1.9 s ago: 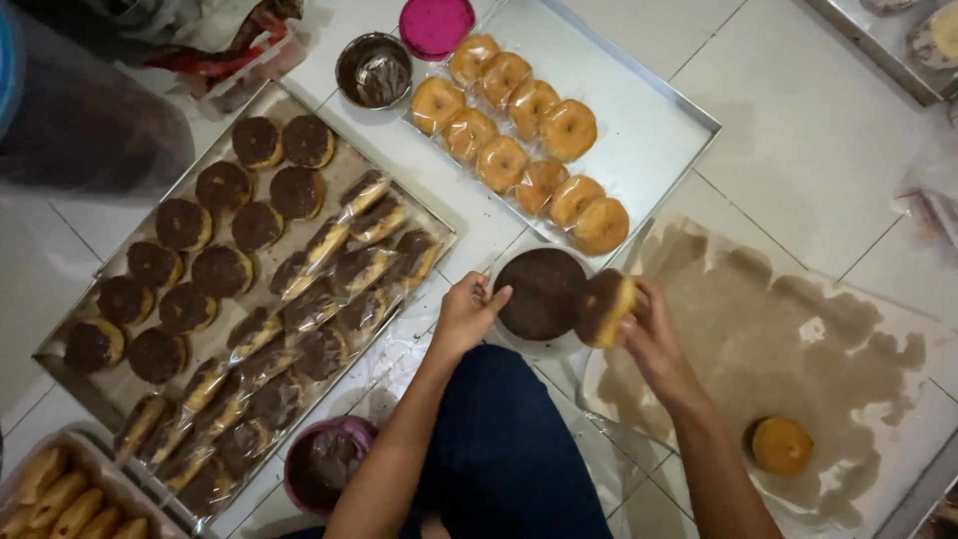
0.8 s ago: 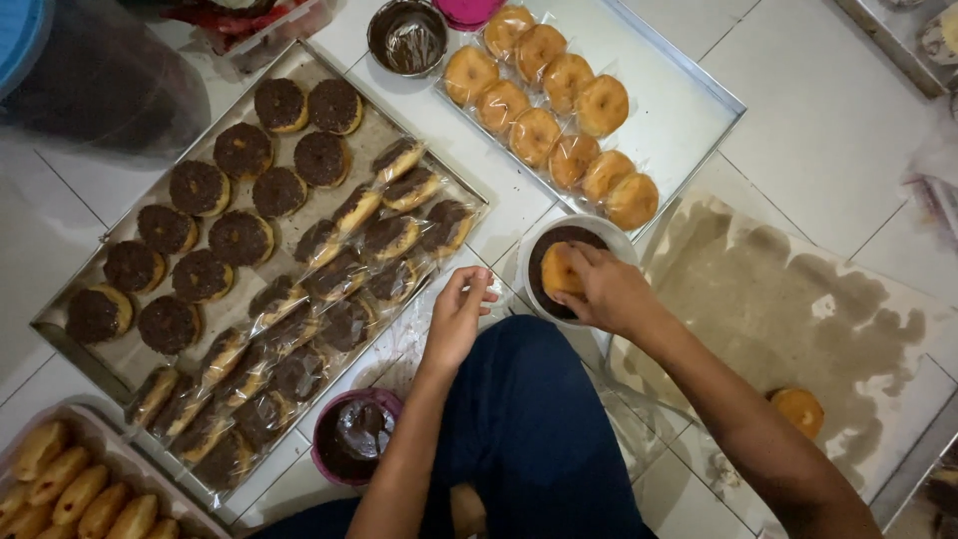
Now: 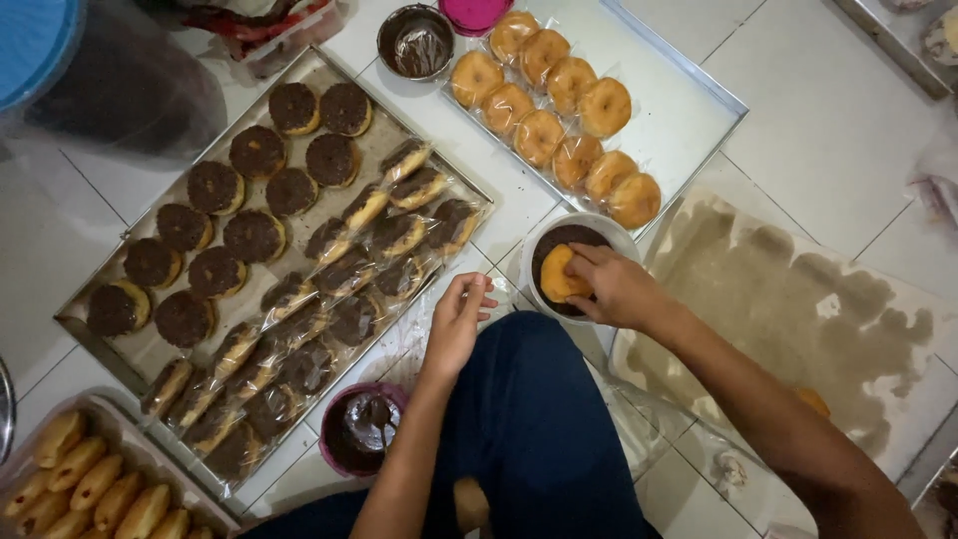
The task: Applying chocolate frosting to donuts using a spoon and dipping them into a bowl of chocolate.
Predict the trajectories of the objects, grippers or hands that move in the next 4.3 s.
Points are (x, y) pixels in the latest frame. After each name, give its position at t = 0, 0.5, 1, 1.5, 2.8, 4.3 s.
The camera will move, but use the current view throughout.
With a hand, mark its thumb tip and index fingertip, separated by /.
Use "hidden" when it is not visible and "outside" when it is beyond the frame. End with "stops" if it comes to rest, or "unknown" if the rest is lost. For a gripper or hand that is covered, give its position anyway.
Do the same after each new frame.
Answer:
donut with chocolate sprinkles: (566, 274) (635, 263) (608, 269) (566, 268) (562, 268) outside
left hand: (478, 279)/(491, 282) (463, 282)/(479, 284) (465, 284)/(481, 286) (452, 289)/(469, 290) (377, 347)/(405, 341) outside
right hand: (570, 301)/(571, 273) (680, 252)/(634, 248) (633, 279)/(608, 238) (554, 293)/(572, 240) (566, 288)/(561, 248) outside

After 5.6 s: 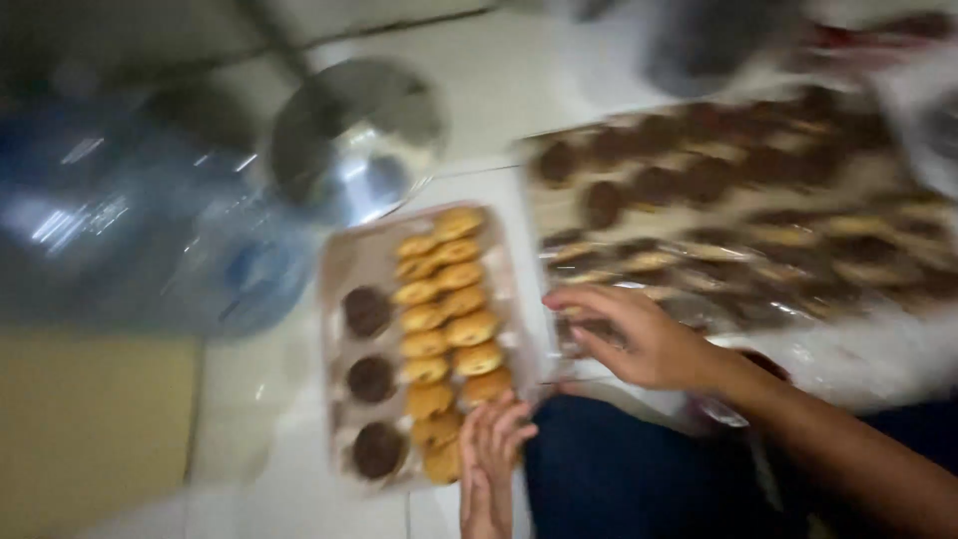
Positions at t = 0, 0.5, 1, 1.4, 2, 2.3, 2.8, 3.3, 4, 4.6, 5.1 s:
golden ring donut: outside outside outside outside outside outside (780, 477) (794, 488) (744, 482) stops
metal spoon: (756, 454) (756, 454) (756, 454) (756, 454) (756, 454) (756, 454) (756, 454) (756, 454) (756, 454) (766, 445) (786, 438)
left hand: (477, 474)/(481, 405) outside outside outside outside outside/(933, 473) (784, 505)/(730, 436) (772, 507)/(734, 452) (705, 477)/(705, 438) (729, 487)/(707, 438) (730, 493)/(704, 440)
right hand: (576, 334)/(552, 306) outside outside outside outside outside (819, 524)/(825, 460) (841, 526)/outside outside (774, 490)/(782, 461) (801, 469)/(803, 450)

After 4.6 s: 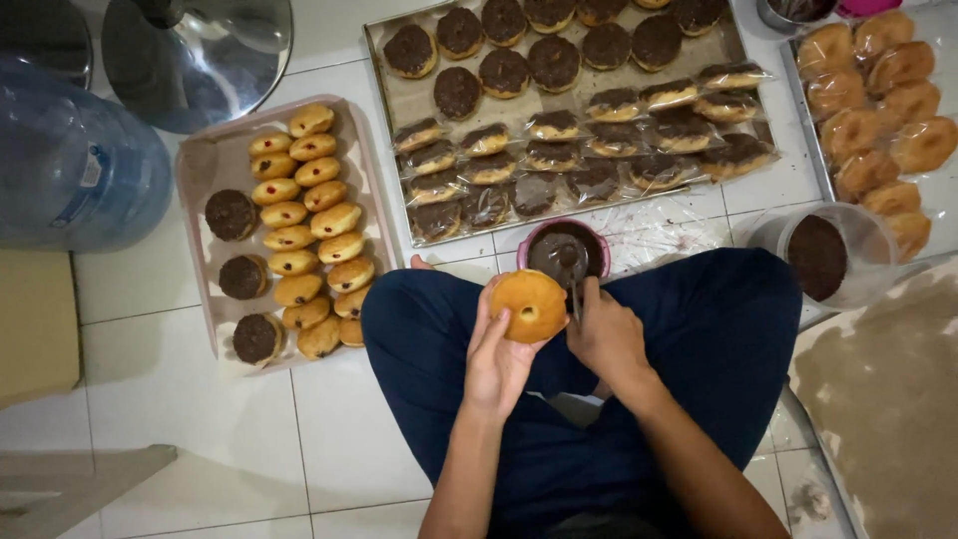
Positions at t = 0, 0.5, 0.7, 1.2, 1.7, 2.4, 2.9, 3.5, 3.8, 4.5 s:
golden ring donut: (528, 305) (521, 307) (514, 311) (514, 313) (506, 318) (498, 302) (489, 246) (537, 233) (551, 245) (559, 253)
metal spoon: (575, 287) (592, 280) (592, 280) (588, 281) (586, 282) (591, 278) (619, 260) (651, 247) (642, 253) (662, 250)
left hand: (508, 308)/(502, 275) (506, 312)/(497, 276) (524, 318)/(496, 276) (558, 346)/(500, 277) (524, 313)/(491, 283) (499, 305)/(469, 280) (460, 237)/(465, 219) (507, 225)/(520, 204) (519, 234)/(546, 214) (521, 243)/(550, 218)
right hand: (575, 321)/(586, 298) (598, 302)/(604, 287) (604, 302)/(605, 290) (596, 302)/(598, 293) (595, 298)/(594, 287) (603, 295)/(602, 287) (662, 278)/(644, 266) (696, 268)/(672, 250) (684, 279)/(663, 261) (712, 276)/(693, 258)

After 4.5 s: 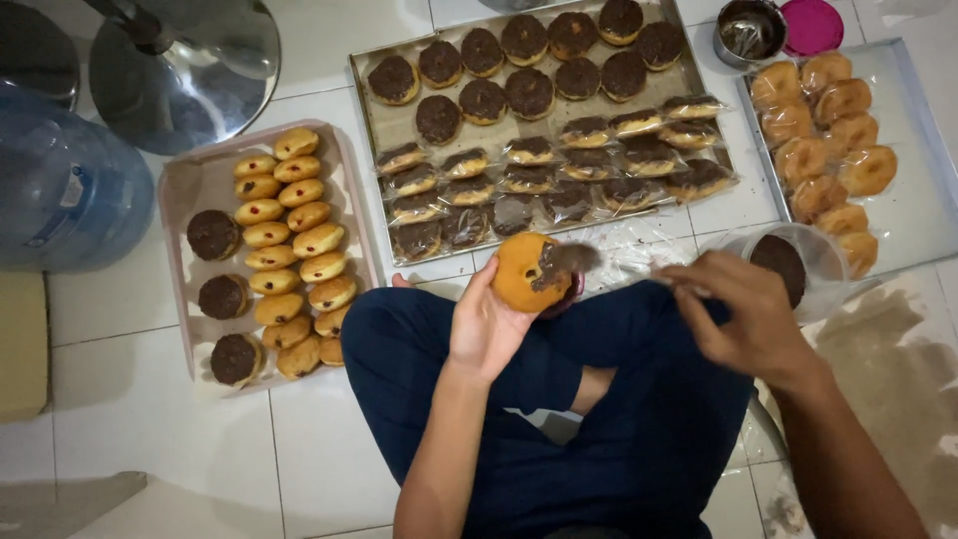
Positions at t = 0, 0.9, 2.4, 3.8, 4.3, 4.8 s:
golden ring donut: (533, 271) (478, 261) (543, 262) (542, 258) (496, 249) (467, 259)
metal spoon: (629, 268) (585, 281) (622, 297) (610, 295) (622, 273) (591, 280)
left hand: (497, 262)/(525, 239) (446, 255)/(466, 234) (508, 248)/(553, 227) (505, 254)/(518, 224) (458, 249)/(476, 220) (433, 261)/(448, 234)
right hand: (675, 292)/(657, 276) (608, 292)/(595, 282) (674, 308)/(655, 296) (665, 314)/(645, 305) (663, 291)/(648, 281) (618, 291)/(607, 282)

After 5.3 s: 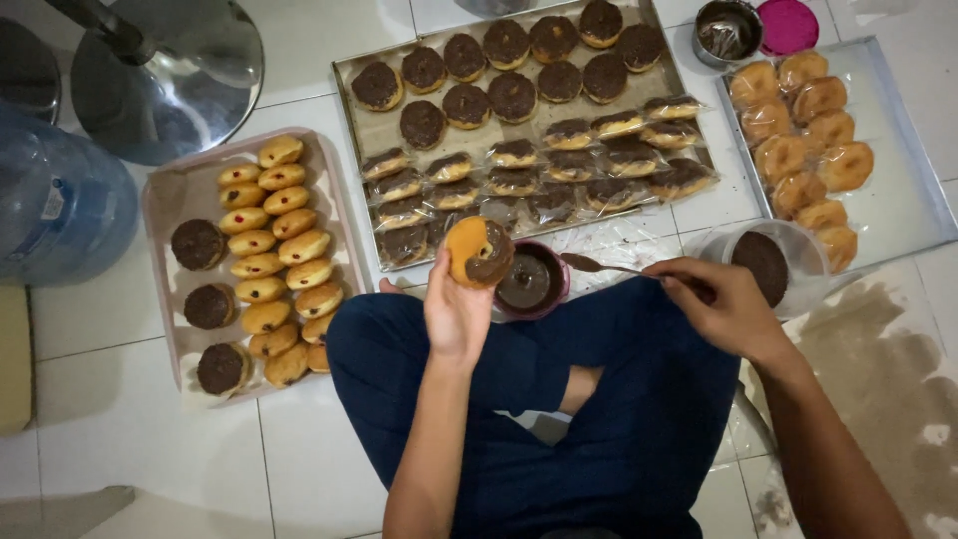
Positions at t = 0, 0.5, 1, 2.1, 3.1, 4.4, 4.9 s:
golden ring donut: (479, 252) (505, 246) (531, 261) (538, 244) (536, 245) stops
metal spoon: (626, 269) (644, 256) (590, 264) (595, 260) (603, 254) (601, 262) (600, 278)
left hand: (445, 252)/(458, 226) (472, 246)/(488, 223) (496, 252)/(512, 224) (504, 244)/(522, 205) (505, 243)/(519, 207) (489, 250)/(515, 207) (480, 246)/(509, 203)
right hand: (664, 284)/(646, 271) (697, 273)/(675, 262) (631, 281)/(613, 270) (648, 282)/(624, 264) (656, 280)/(635, 261) (655, 280)/(628, 267) (655, 290)/(629, 280)

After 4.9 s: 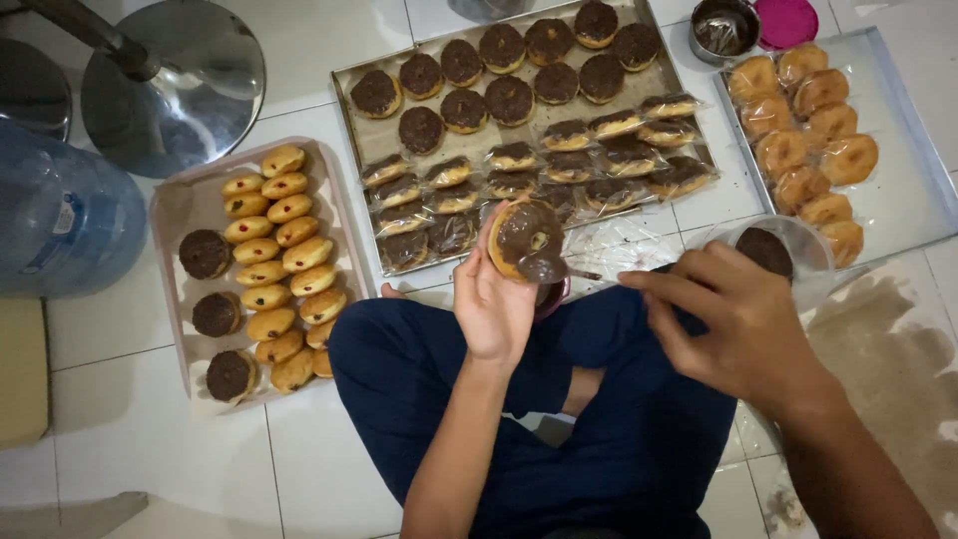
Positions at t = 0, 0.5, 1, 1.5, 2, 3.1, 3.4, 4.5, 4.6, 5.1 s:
golden ring donut: (525, 241) (523, 235) (517, 233) (512, 232) (518, 237) (516, 248) (527, 258) (546, 273) stops
metal spoon: (593, 277) (582, 278) (586, 278) (595, 283) (582, 285) (611, 283) (629, 269) (640, 265) stops
left hand: (475, 248)/(503, 204) (472, 248)/(501, 200) (464, 250)/(496, 201) (455, 251)/(487, 201) (456, 253)/(488, 206) (458, 254)/(511, 212) (464, 257)/(517, 224) (494, 270)/(534, 234) (491, 270)/(534, 233) (480, 265)/(531, 230)
right hand: (649, 288)/(622, 279) (635, 289)/(606, 279) (636, 295)/(616, 284) (635, 296)/(621, 289) (634, 305)/(609, 290) (664, 294)/(644, 288) (683, 280)/(666, 269) (698, 284)/(676, 273) (694, 289)/(671, 277) (701, 298)/(679, 279)

